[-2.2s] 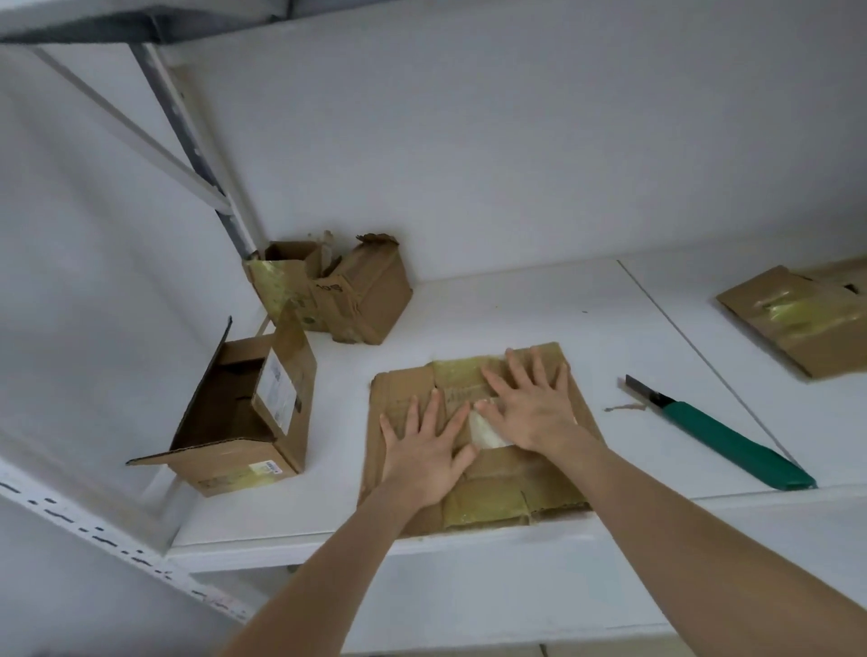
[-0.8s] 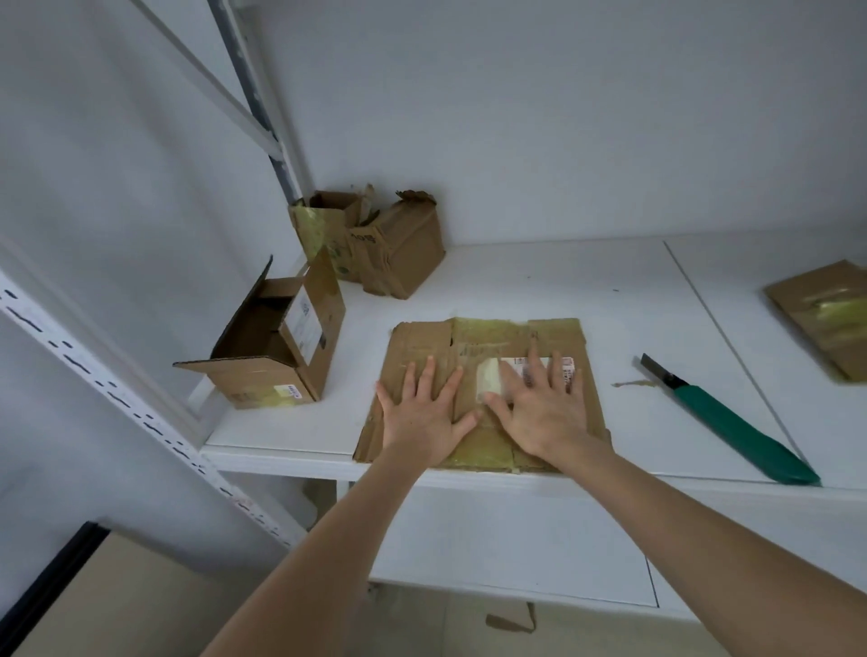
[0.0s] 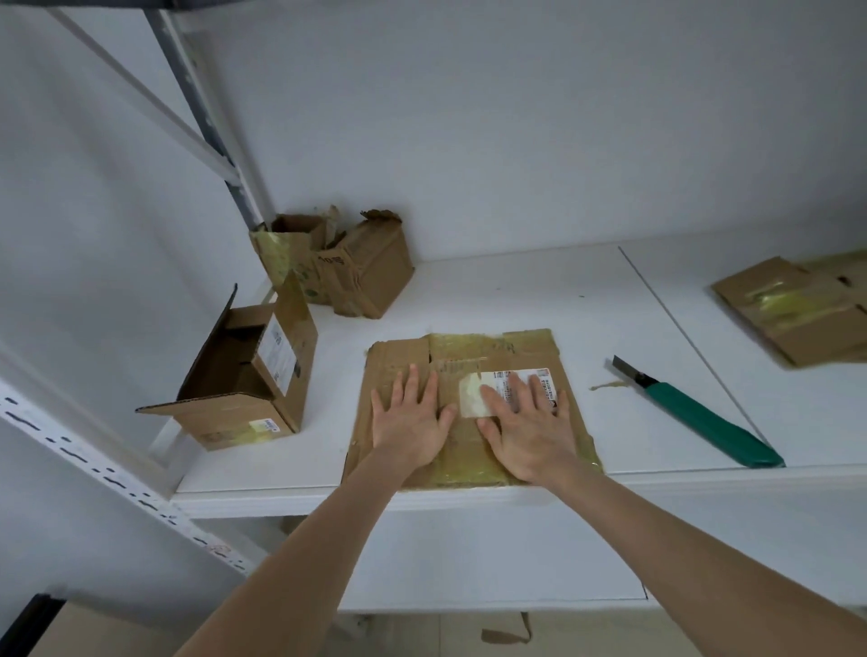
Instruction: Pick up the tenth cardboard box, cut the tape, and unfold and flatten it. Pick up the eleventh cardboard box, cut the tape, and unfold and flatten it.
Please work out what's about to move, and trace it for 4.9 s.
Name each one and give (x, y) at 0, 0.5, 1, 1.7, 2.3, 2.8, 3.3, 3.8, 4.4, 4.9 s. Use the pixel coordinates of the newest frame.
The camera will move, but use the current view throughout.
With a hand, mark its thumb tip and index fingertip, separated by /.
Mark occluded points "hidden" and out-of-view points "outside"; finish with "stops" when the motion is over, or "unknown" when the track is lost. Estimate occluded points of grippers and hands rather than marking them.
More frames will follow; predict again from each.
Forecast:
flattened cardboard box with white shipping label: (469, 409) (474, 415) (465, 402) (669, 279) (764, 303) (787, 295) (752, 283) stops
brown vivo cardboard box with barcode: (247, 368) (247, 368) (247, 368) (247, 368) (247, 368) (247, 368) (247, 368) (247, 368) (361, 328) (445, 369)
left hand: (452, 398)/(434, 364) (458, 394)/(444, 360) (407, 383)/(368, 369) (656, 268)/(613, 251) (827, 298)/(781, 282) (783, 290)/(749, 249) (576, 317)/(550, 272) (340, 289)/(304, 240) (307, 316)/(311, 307) (385, 307)/(387, 303)
right hand: (481, 413)/(485, 385) (467, 390)/(476, 357) (516, 408)/(551, 366) outside outside outside/(864, 259) (621, 302)/(612, 272) (404, 331)/(407, 304) (442, 304)/(453, 291) (522, 332)/(519, 320)

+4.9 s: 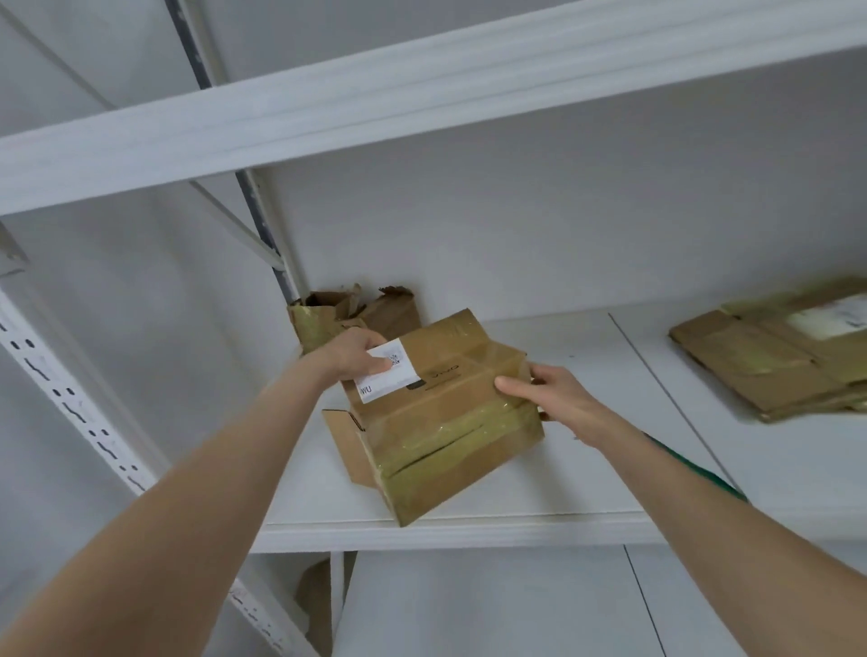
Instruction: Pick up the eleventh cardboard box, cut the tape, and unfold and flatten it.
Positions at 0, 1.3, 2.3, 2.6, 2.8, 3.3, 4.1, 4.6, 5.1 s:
brown vivo cardboard box with barcode: (440, 417) (446, 412) (456, 417) (439, 412) (435, 419) (422, 421) (426, 424) (428, 426) (437, 422)
green utility knife: (698, 470) (698, 470) (585, 436) (516, 400) (512, 409) (440, 406) (428, 394) (430, 387) (524, 381)
left hand: (388, 363)/(391, 360) (441, 406)/(422, 362) (474, 445)/(462, 370) (434, 407)/(397, 356) (396, 419)/(374, 416) (390, 417)/(379, 414) (391, 419)/(392, 418) stops
right hand: (494, 381)/(496, 372) (487, 389)/(521, 389) (578, 405)/(575, 402) (497, 363)/(495, 374) (491, 381)/(485, 385) (419, 405)/(405, 397) (397, 391)/(369, 402) (409, 387)/(386, 399) (503, 384)/(474, 395)

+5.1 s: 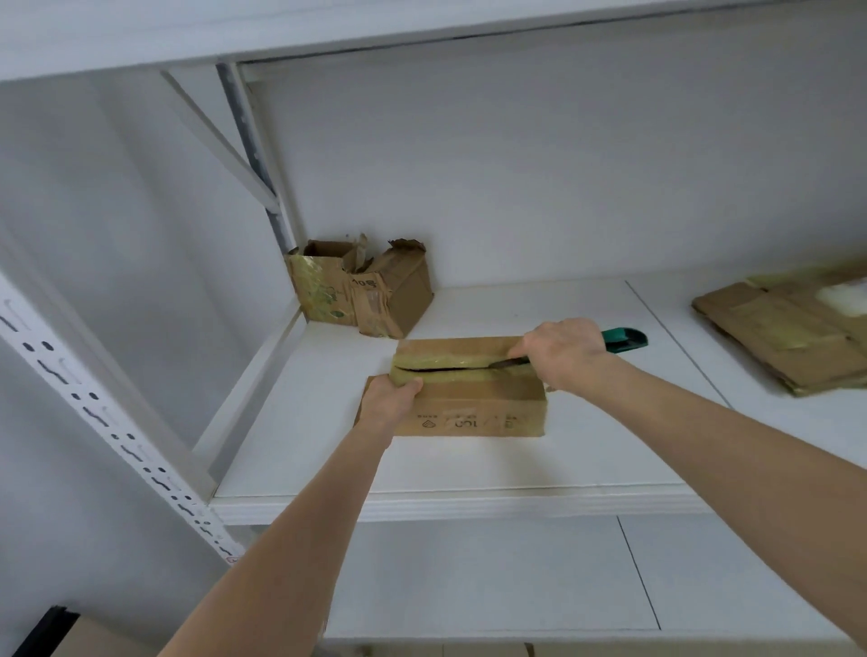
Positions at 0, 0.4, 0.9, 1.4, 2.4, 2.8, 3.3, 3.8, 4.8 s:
brown vivo cardboard box with barcode: (463, 387) (472, 386) (474, 386) (481, 382) (476, 388) (475, 389) (470, 394) (425, 429) (524, 404)
green utility knife: (572, 348) (614, 362) (675, 371) (617, 423) (614, 416) (624, 418) (636, 445) (627, 423) (629, 401)
left hand: (418, 378)/(409, 385) (447, 365)/(440, 318) (503, 377)/(473, 344) (517, 414)/(516, 320) (517, 422)/(509, 332) (516, 423)/(510, 333) (515, 417)/(506, 337) (485, 404)/(445, 335) (515, 434)/(490, 376)
right hand: (554, 351)/(515, 361) (588, 362)/(550, 362) (641, 372)/(600, 373) (594, 399)/(578, 366) (583, 384)/(567, 354) (585, 385)/(565, 357) (593, 409)/(565, 383) (587, 407)/(585, 402) (582, 370)/(613, 369)

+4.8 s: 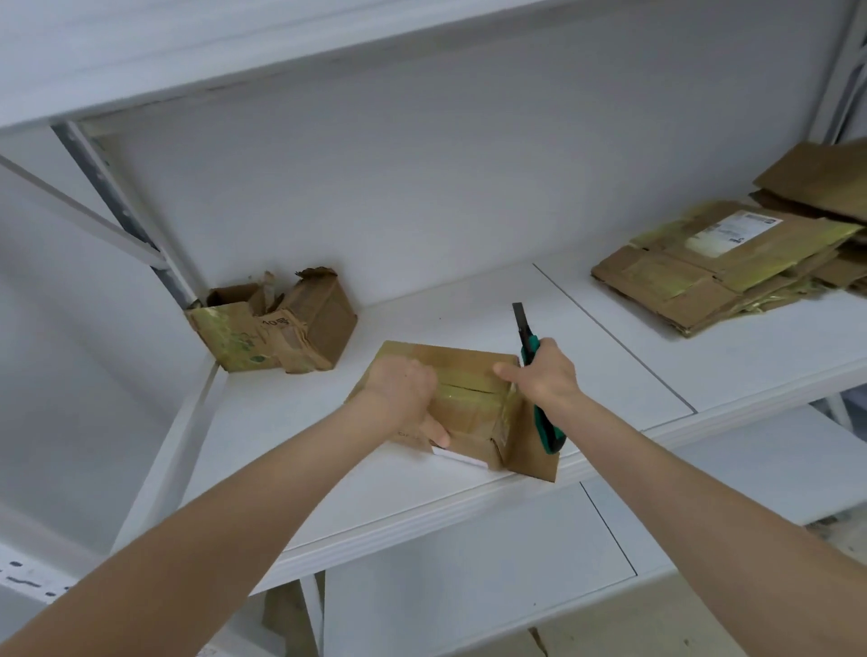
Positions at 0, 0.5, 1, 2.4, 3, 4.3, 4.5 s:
brown vivo cardboard box with barcode: (454, 406) (422, 409) (402, 416) (396, 423) (398, 421) (386, 422) (381, 419)
green utility knife: (538, 382) (527, 390) (520, 409) (520, 422) (537, 376) (566, 390) (566, 390)
left hand: (450, 439)/(416, 387) (441, 445)/(440, 346) (437, 434)/(412, 346) (439, 435)/(407, 352) (438, 431)/(405, 353) (391, 360)/(380, 368) (370, 353)/(368, 367)
right hand: (498, 361)/(527, 352) (515, 368)/(508, 356) (503, 382)/(482, 362) (510, 402)/(493, 403) (546, 380)/(516, 354) (441, 392)/(456, 378) (443, 391)/(458, 379)

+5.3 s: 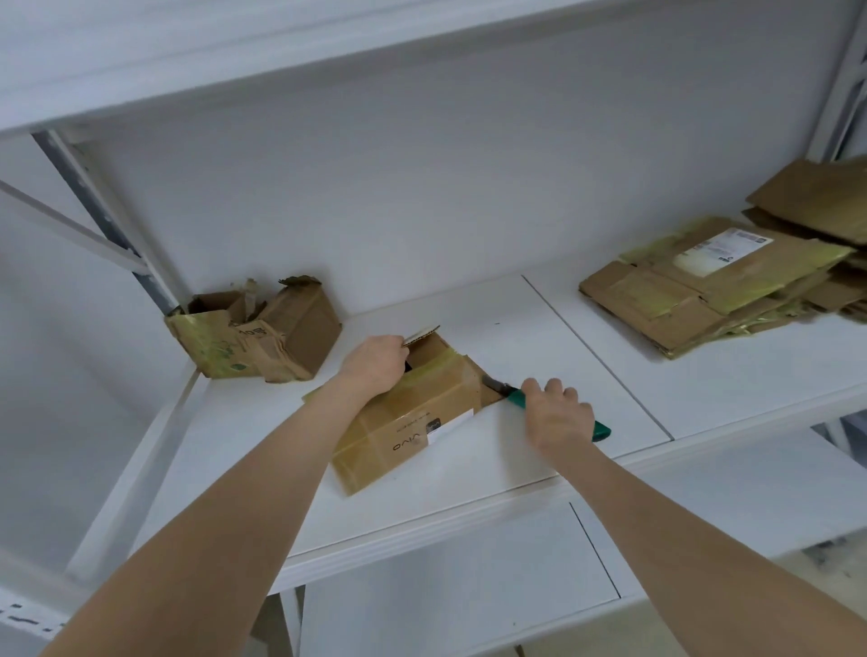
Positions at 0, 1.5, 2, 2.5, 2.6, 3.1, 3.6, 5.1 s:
brown vivo cardboard box with barcode: (402, 413) (386, 363) (368, 374) (366, 379) (368, 379) (376, 401) (337, 384) (379, 377)
green utility knife: (549, 409) (567, 399) stops
left hand: (397, 343)/(395, 362) (318, 332)/(316, 347) (275, 365)/(291, 373) (252, 366)/(268, 364) (253, 362)/(271, 363) (290, 340)/(292, 360) (297, 375)/(233, 387) (257, 384)/(202, 366)
right hand: (540, 416)/(531, 387) (403, 347)/(481, 341) (431, 392)/(441, 358) (434, 376)/(439, 368) (440, 378)/(464, 376) (418, 369)/(451, 310) (405, 344)/(407, 361) (420, 368)/(422, 358)

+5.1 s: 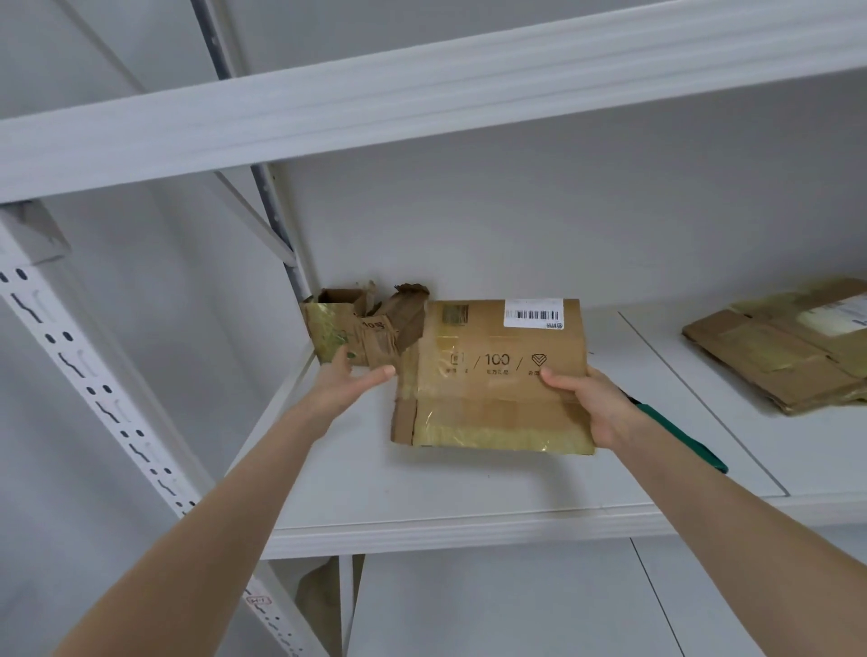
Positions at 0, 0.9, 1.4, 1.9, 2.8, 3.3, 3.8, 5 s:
brown vivo cardboard box with barcode: (494, 377) (473, 405) (472, 404) (454, 378) (479, 380) (480, 401) (472, 453) (472, 458)
left hand: (396, 363)/(345, 344) (388, 375)/(398, 393) (410, 375)/(411, 385) (425, 371)/(398, 353) (429, 358)/(442, 365) (403, 392)/(399, 383) (445, 427)/(434, 395) (454, 445)/(431, 417)
right hand: (536, 374)/(536, 366) (540, 401)/(541, 382) (550, 392)/(556, 378) (480, 344)/(509, 292) (464, 384)/(476, 358) (462, 394)/(469, 356) (474, 448)/(467, 431) (475, 423)/(480, 399)

